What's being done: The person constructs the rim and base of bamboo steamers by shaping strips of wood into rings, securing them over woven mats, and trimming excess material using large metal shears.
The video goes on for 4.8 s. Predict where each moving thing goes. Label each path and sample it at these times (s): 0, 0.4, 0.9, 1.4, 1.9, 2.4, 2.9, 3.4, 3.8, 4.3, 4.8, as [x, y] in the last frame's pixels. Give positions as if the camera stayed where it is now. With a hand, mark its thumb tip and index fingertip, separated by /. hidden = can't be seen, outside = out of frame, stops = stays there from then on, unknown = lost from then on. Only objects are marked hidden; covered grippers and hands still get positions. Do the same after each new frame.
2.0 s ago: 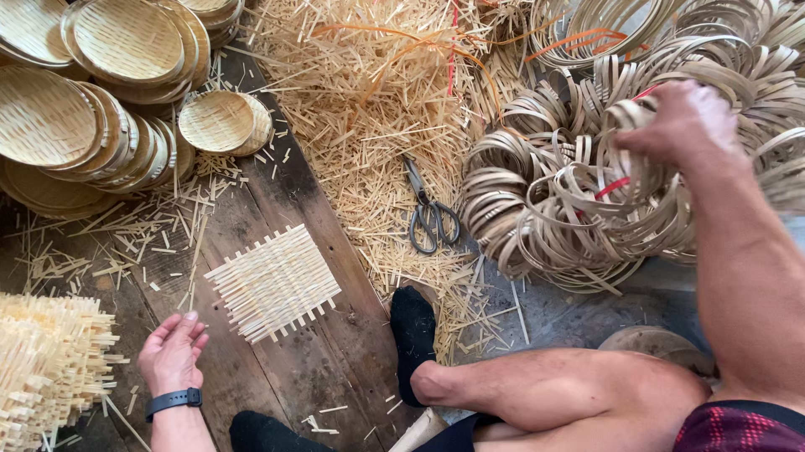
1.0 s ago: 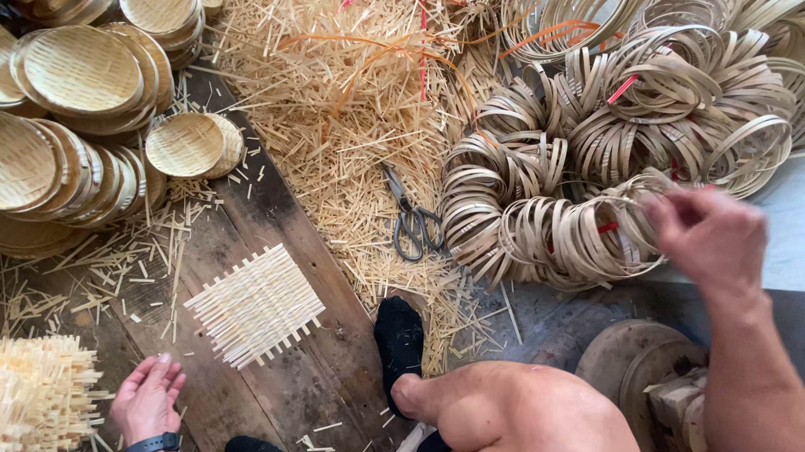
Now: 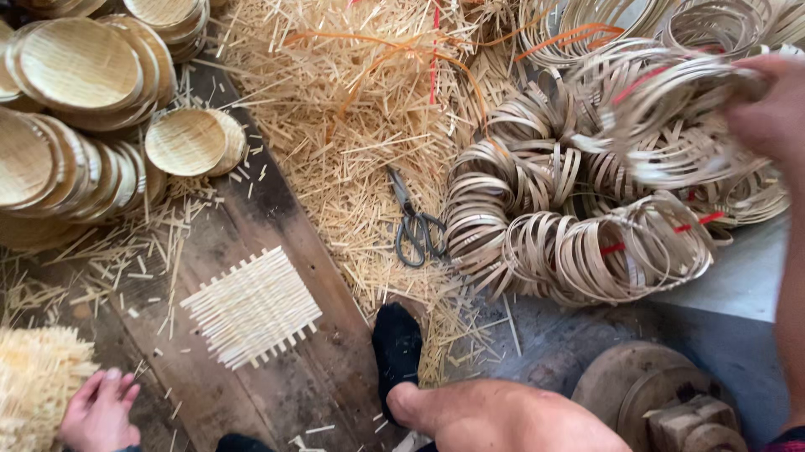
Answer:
thin bamboo ring: hidden hidden hidden [390, 241] [391, 187] [345, 300] [275, 408] [208, 341] [245, 355] [234, 338] [256, 324]
bundle of bamboo rings with long red tie: [673, 116] [629, 112] stops
left hand: [116, 370]/[106, 370] [115, 388]/[104, 389] [107, 364]/[101, 366] [346, 265]/[357, 258] [359, 213]/[368, 212] [295, 274]/[308, 249] [153, 339]/[202, 391] [124, 351]/[166, 350] [199, 325]/[199, 347] [182, 332]/[187, 337] [224, 335]/[214, 334]
right hand: [729, 112]/[733, 103] [520, 175]/[539, 166] [531, 169]/[531, 162] [401, 215]/[408, 196] [469, 196]/[468, 192] [333, 255]/[322, 238] [228, 382]/[225, 375] [252, 297]/[243, 321] [242, 302]/[274, 324] [261, 311]/[269, 308] [279, 299]/[282, 290]

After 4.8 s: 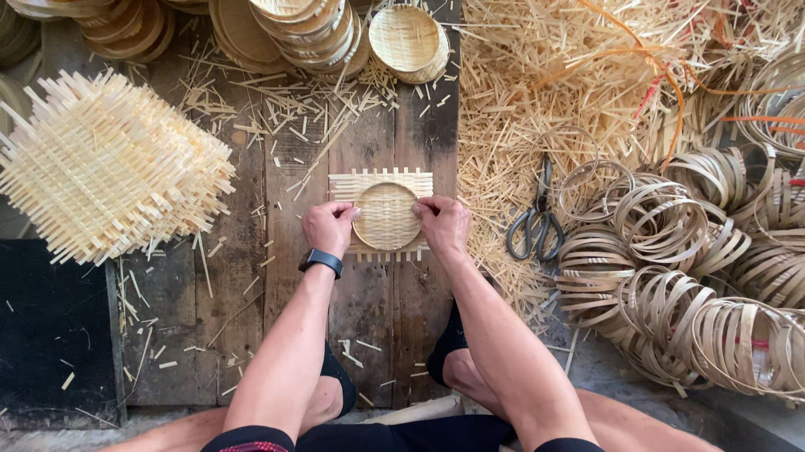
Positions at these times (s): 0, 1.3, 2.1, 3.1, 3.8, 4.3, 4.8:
large metal shears: [540, 213] [540, 213] [540, 213] [538, 211] [516, 248] [492, 234] [484, 226]
woven bamboo mat: [384, 215] [385, 222] [398, 212] [409, 209] [418, 206] [416, 200] [431, 201]
round wooden mold with block handle: hidden hidden hidden [409, 207] [418, 207] [415, 202] [430, 203]
thin bamboo ring: [386, 216] [387, 222] [396, 216] [409, 208] [418, 207] [414, 202] [429, 203]
left hand: [356, 209]/[348, 204] [361, 199]/[358, 197] [395, 177]/[390, 184] [410, 241]/[414, 234] [405, 221]/[427, 194] [417, 216]/[409, 189] [432, 218]/[427, 190]
right hand: [419, 206]/[424, 201] [416, 204]/[424, 205] [424, 196]/[429, 203] [524, 241]/[546, 225] [500, 270]/[508, 278] [475, 252]/[487, 263] [498, 239]/[513, 230]

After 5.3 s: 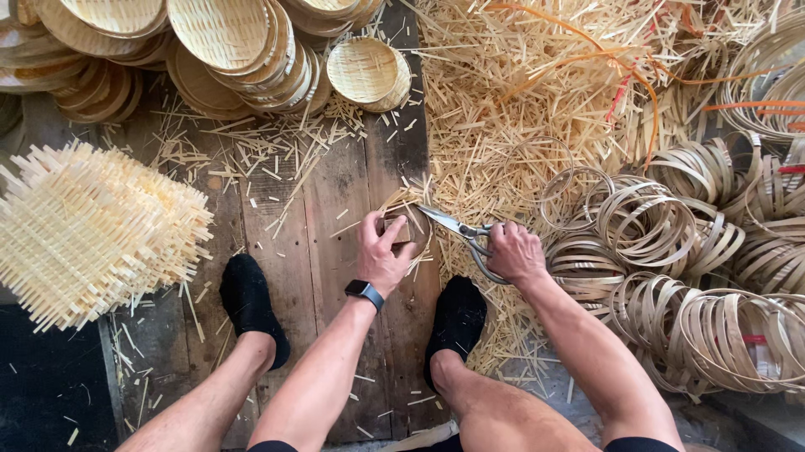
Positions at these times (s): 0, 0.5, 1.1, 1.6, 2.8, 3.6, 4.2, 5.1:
large metal shears: [469, 237] [467, 236] [456, 231] [461, 235] [458, 231] [488, 219] stops
woven bamboo mat: [400, 231] [396, 233] [399, 238] [400, 239] [400, 242] [401, 241] [410, 258] [410, 247]
round wooden mold with block handle: [399, 231] [396, 233] [400, 238] [401, 240] [401, 244] [401, 242] [415, 257] [412, 246]
thin bamboo ring: [401, 231] [396, 233] [399, 239] [400, 240] [400, 243] [401, 243] [410, 258] [410, 247]
left hand: [411, 247]/[403, 219] [408, 243]/[390, 216] [396, 253]/[407, 225] [410, 258]/[401, 224] [402, 261]/[408, 233] [423, 256]/[401, 232] [397, 241]/[389, 233] [388, 261]/[389, 257]
right hand: [491, 243]/[501, 234] [478, 244]/[500, 231] [485, 238]/[492, 227] [486, 240]/[495, 229] [482, 238]/[493, 227] [492, 245]/[517, 223] [436, 240]/[437, 241] [435, 261]/[436, 270]

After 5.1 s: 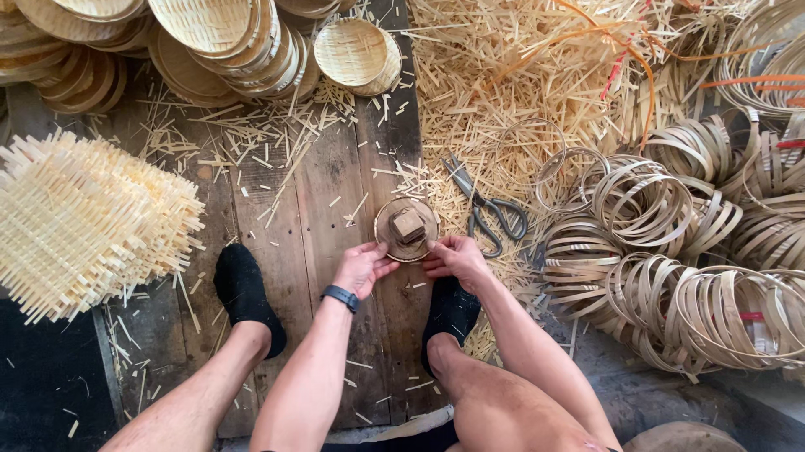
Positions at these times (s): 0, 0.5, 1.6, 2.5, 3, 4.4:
woven bamboo mat: [406, 230] [408, 229] [358, 49] stops
woven bamboo mat: hidden hidden [26, 234] [40, 235] [69, 180] [395, 237]
round wooden mold with block handle: [406, 227] [408, 230] [405, 240] [373, 241] [378, 240] hidden
thin bamboo ring: [406, 230] [408, 229] [358, 49] stops
left hand: [382, 244]/[384, 240] [384, 242]/[384, 237] [224, 116]/[271, 128] [4, 290]/outside [40, 204]/[23, 210] unknown
right hand: [430, 242]/[432, 251] [433, 235]/[435, 244] [420, 243]/[411, 249] [390, 246]/[391, 248] [422, 218]/[413, 216] [461, 259]/[459, 260]

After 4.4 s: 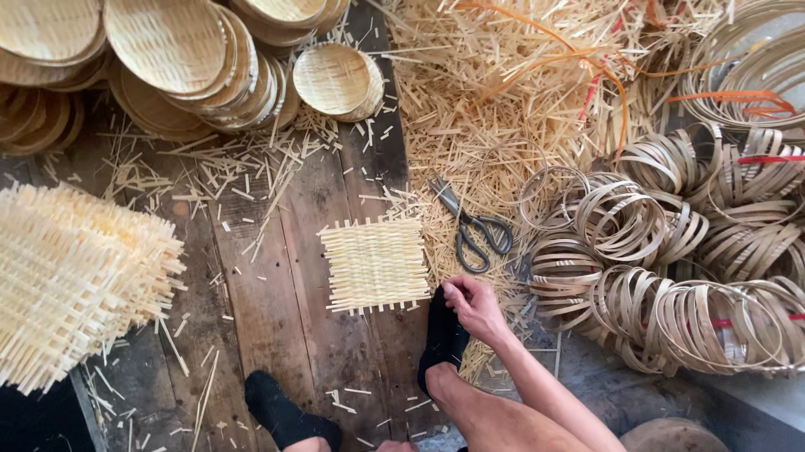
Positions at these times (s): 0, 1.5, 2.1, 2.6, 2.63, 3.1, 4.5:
thin bamboo ring: hidden [491, 262] [444, 318] [408, 291] [408, 295] [393, 280] [369, 267]
right hand: [447, 284]/[445, 284] [504, 243]/[504, 230] [433, 279]/[424, 272] [454, 258]/[432, 270] [452, 260]/[432, 274] [418, 260]/[423, 284] [401, 261]/[406, 255]

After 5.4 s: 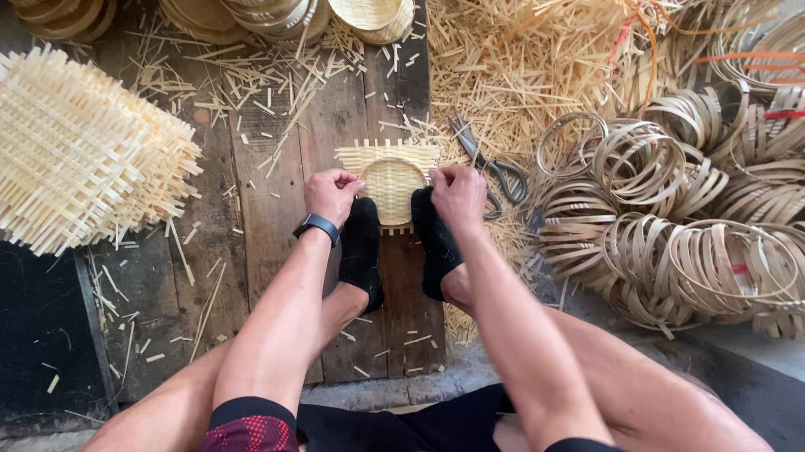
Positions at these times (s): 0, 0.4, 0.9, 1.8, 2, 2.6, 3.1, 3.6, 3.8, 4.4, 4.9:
large metal shears: [485, 166] [485, 166] [485, 166] [485, 166] [485, 166] [485, 166] [485, 166] [477, 169] [485, 184] [461, 194] [469, 184]
woven bamboo mat: [390, 187] [388, 182] [391, 182] [405, 177] [401, 179] [390, 162] [400, 177] [402, 173] [403, 169] [412, 182] [416, 177]
round wooden mold with block handle: hidden hidden hidden hidden hidden [383, 162] [393, 180] [397, 180] [398, 174] [408, 185] [411, 183]
thin bamboo ring: [392, 191] [391, 186] [392, 188] [402, 185] [397, 188] [389, 160] [393, 182] [396, 180] [396, 174] [407, 185] [411, 183]
left hand: [360, 183]/[355, 181] [358, 181]/[354, 173] [368, 175]/[363, 167] [402, 146]/[396, 149] [401, 147]/[394, 156] [388, 189]/[393, 179] [406, 202]/[398, 163] [413, 192]/[407, 159] [409, 193]/[399, 158] [416, 199]/[407, 170] [404, 203]/[420, 174]
right hand: [424, 182]/[428, 192] [423, 170]/[430, 169] [421, 176]/[426, 188] [428, 157]/[433, 169] [421, 160]/[428, 175] [557, 191]/[567, 195] [525, 173]/[516, 169] [487, 198]/[503, 175] [487, 211]/[489, 205] [473, 209]/[488, 199] [477, 200]/[499, 184]

